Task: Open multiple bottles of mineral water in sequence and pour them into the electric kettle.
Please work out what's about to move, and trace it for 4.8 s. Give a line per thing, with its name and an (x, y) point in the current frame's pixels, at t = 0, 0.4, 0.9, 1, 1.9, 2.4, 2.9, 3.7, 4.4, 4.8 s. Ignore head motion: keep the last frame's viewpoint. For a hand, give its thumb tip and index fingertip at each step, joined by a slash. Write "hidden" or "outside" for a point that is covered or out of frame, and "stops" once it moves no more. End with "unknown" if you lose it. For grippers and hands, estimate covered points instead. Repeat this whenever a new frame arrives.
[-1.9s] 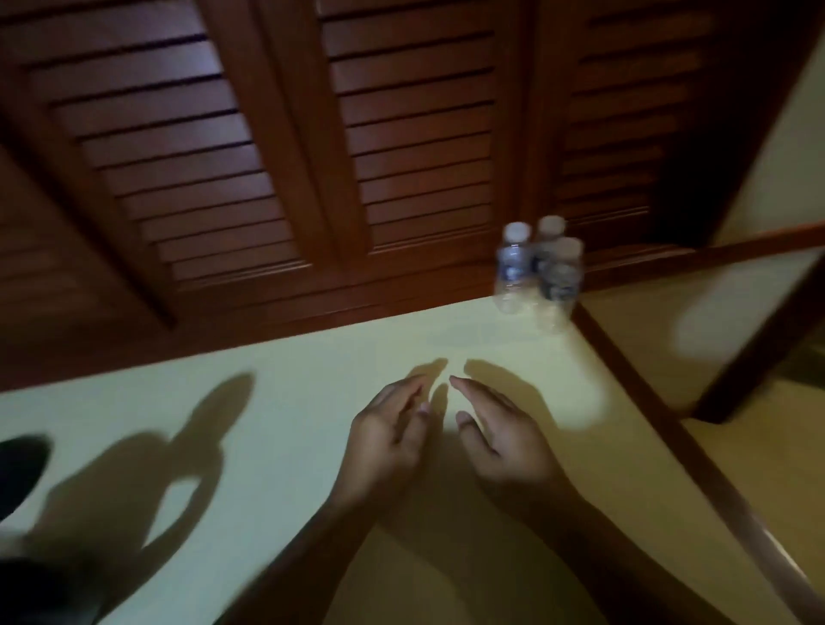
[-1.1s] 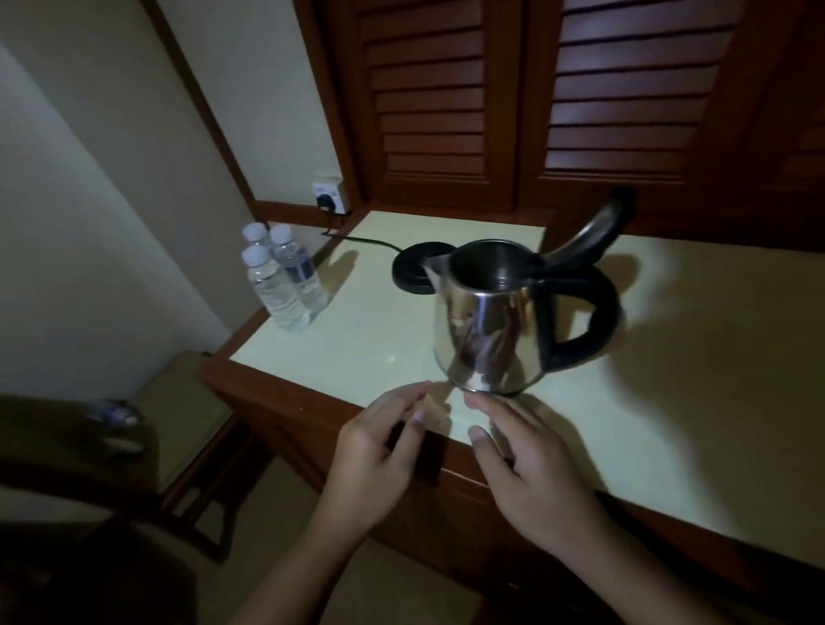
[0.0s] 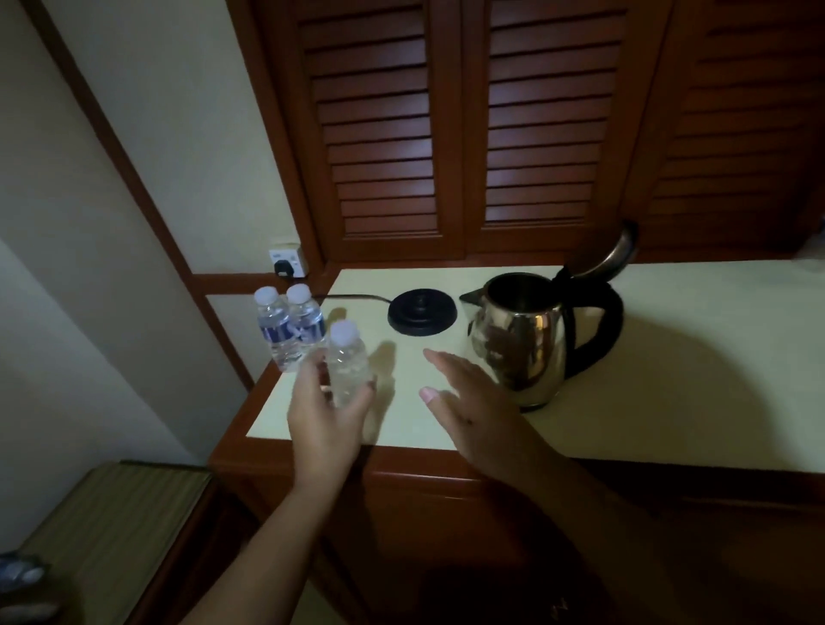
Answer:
clear unlabelled water bottle: (348, 370) (501, 389) (565, 441) (566, 443) (464, 304) (469, 278) (474, 256) (476, 254) (539, 477) (521, 524)
white bottle cap: (343, 332) (527, 344) (607, 368) (612, 369) hidden hidden hidden (591, 411) (608, 457) (620, 496)
left hand: (372, 381)/(342, 353) (528, 419)/(506, 359) (565, 467)/(576, 412) (565, 467)/(576, 405) (478, 321)/(474, 273) (444, 293)/(489, 239) (454, 287)/(504, 238) (458, 291)/(506, 229) (546, 501)/(545, 452) (531, 490)/(543, 485)
right hand: (423, 392)/(423, 349) (504, 358)/(524, 344) (632, 374)/(572, 356) (629, 380)/(573, 356) (577, 426)/(585, 424) (568, 419)/(612, 382) (571, 419)/(600, 384) (584, 416)/(584, 399) (590, 467)/(585, 427) (614, 502)/(588, 448)

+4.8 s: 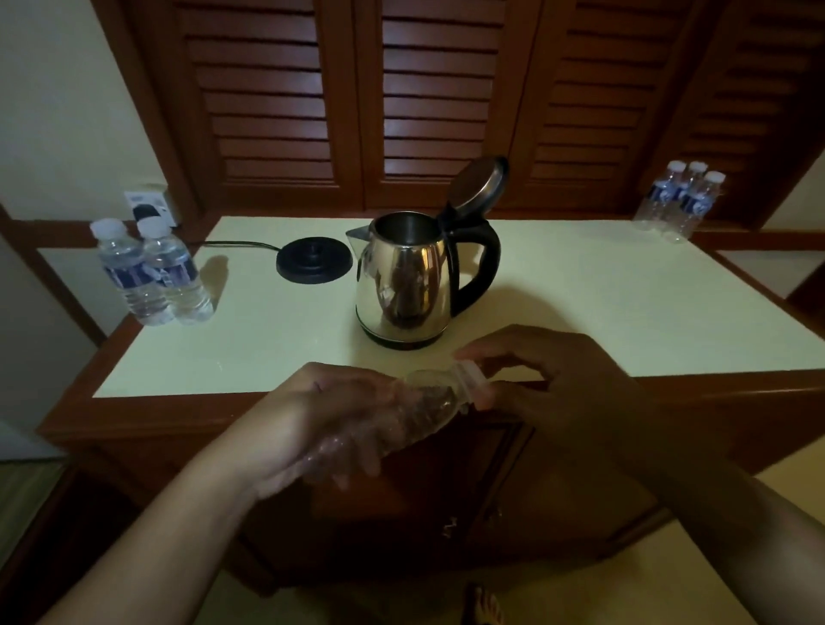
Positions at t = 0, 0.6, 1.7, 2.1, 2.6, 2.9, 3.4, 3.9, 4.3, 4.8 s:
clear unlabelled water bottle: (391, 425) (400, 392) (643, 269) (678, 230) (678, 205) (673, 205) stops
white bottle cap: (472, 379) (482, 330) (692, 225) (693, 190) (690, 179) stops
left hand: (403, 396)/(417, 395) (409, 355)/(447, 405) (638, 295)/(630, 259) (690, 247)/(677, 230) (693, 223)/(682, 214) (688, 221)/(674, 213) (628, 257)/(628, 235) (478, 351)/(471, 316) (276, 358)/(263, 328) (173, 241)/(124, 218)
right hand: (472, 393)/(454, 353) (489, 356)/(470, 315) (689, 215)/(678, 227) (731, 219)/(713, 218) (693, 226)/(700, 219) (692, 228)/(692, 219) (654, 259)/(639, 244) (513, 334)/(488, 311) (323, 346)/(300, 321) (247, 367)/(262, 323)

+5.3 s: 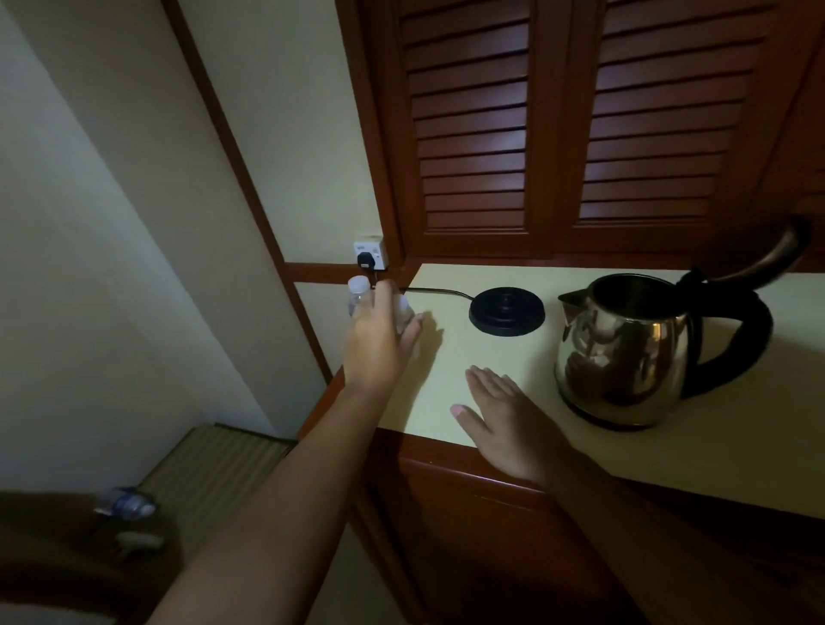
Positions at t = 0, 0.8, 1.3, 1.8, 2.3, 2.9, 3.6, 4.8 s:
blue-labelled water bottle: (397, 320) (445, 388) (523, 414) (612, 396) (583, 386) (571, 290) (583, 257) (580, 269)
white bottle cap: (409, 306) (444, 346) (525, 350) (690, 384) (679, 430) hidden hidden (691, 428)
left hand: (422, 313)/(396, 294) (482, 404)/(440, 366) (539, 442)/(526, 378) (642, 432)/(627, 360) (612, 418)/(594, 348) (579, 305)/(593, 249) (556, 280)/(624, 234) (567, 297)/(605, 217)
right hand: (457, 405)/(466, 367) (418, 356)/(446, 345) (548, 359)/(513, 348) (707, 396)/(711, 381) (690, 449)/(693, 435) (683, 447)/(721, 400) (694, 445)/(717, 397) (698, 440)/(692, 416)

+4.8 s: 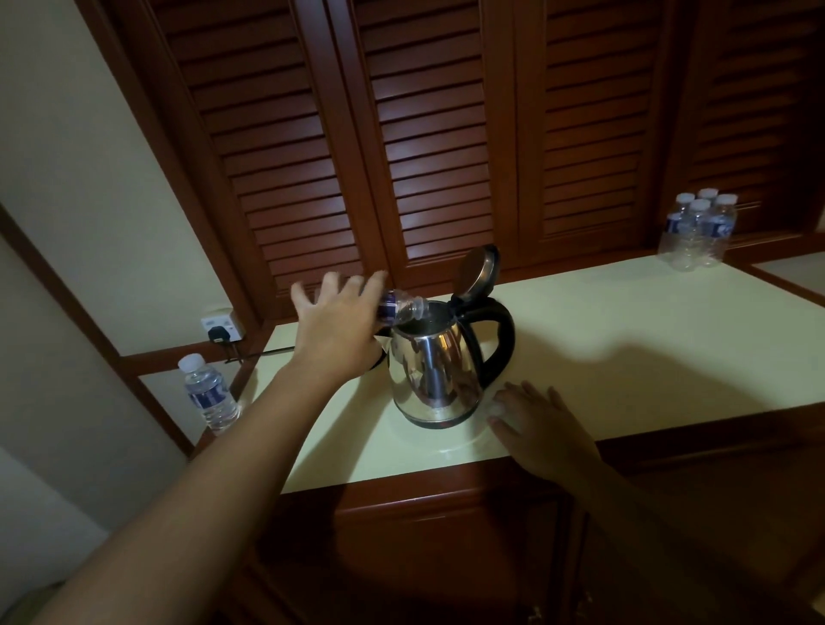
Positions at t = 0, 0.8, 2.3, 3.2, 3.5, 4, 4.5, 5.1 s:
blue-labelled water bottle: (376, 307) (445, 461) (743, 287) (738, 240) stops
white bottle cap: (496, 408) (500, 438) hidden (745, 210) stops
left hand: (369, 332)/(380, 265) (438, 477)/(453, 445) (758, 281)/(763, 277) (748, 250)/(738, 238) (746, 256)/(725, 245) (643, 338)/(629, 326) (464, 452)/(442, 432) (237, 437)/(216, 419)
right hand: (494, 416)/(493, 399) (502, 451)/(484, 417) (764, 236)/(775, 274) (774, 245)/(761, 241) (784, 249)/(770, 243) (685, 334)/(653, 319) (506, 432)/(472, 421) (315, 464)/(326, 420)

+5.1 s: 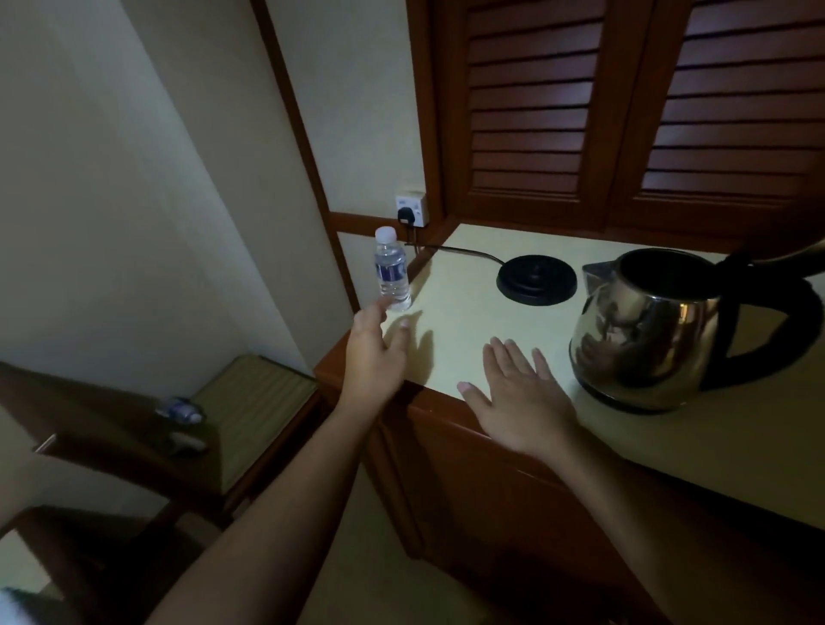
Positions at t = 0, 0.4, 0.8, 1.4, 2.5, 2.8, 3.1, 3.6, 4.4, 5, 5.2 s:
blue-labelled water bottle: (392, 269) (391, 267) (396, 280) (517, 373) (683, 478) (629, 441) (602, 406) (571, 303) (606, 231) (612, 213) (609, 211)
white bottle cap: (385, 235) (385, 235) (391, 245) (555, 316) (804, 427) (769, 385) (748, 407) (727, 429) stops
left hand: (406, 320)/(393, 295) (418, 283)/(384, 251) (412, 292)/(395, 265) (532, 402)/(536, 337) (736, 519)/(730, 431) (642, 468)/(659, 412) (615, 435)/(628, 384) (587, 325)/(603, 267) (576, 254)/(657, 194) stops
right hand: (466, 377)/(488, 339) (464, 380)/(486, 340) (478, 361)/(491, 331) (520, 321)/(548, 323) outside/(781, 434) (783, 400)/(751, 360) (722, 448)/(738, 451) (704, 441)/(779, 406) (702, 441)/(765, 403) (714, 439)/(744, 400) (723, 439)/(741, 401)

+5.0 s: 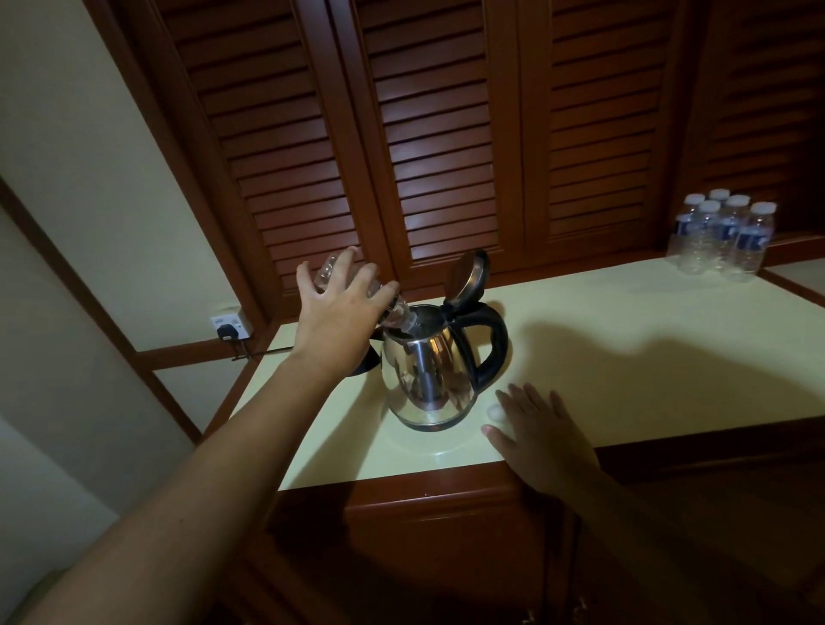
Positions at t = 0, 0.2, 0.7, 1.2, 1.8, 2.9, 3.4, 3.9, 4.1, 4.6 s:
blue-labelled water bottle: (367, 292) (365, 292) (365, 322) (426, 465) (462, 498) (575, 368) (681, 317) (800, 269) (766, 260) (724, 250)
white bottle cap: (496, 412) (496, 412) (501, 409) (488, 430) (526, 442) (607, 325) (709, 276) (801, 231) (757, 229) (716, 225)
left hand: (350, 331)/(385, 278) (350, 329)/(386, 276) (368, 339)/(359, 290) (429, 490)/(418, 443) (451, 480)/(467, 488) (583, 389)/(568, 350) (697, 356)/(663, 308) (806, 295)/(793, 274) (784, 279)/(761, 266) (742, 262)/(715, 255)
right hand: (489, 423)/(499, 388) (494, 420)/(498, 389) (503, 417)/(500, 399) (486, 451)/(479, 416) (530, 466)/(516, 433) (591, 299)/(610, 342) (700, 272)/(703, 266) outside/(808, 223) (819, 245)/(805, 244) (743, 266)/(749, 248)

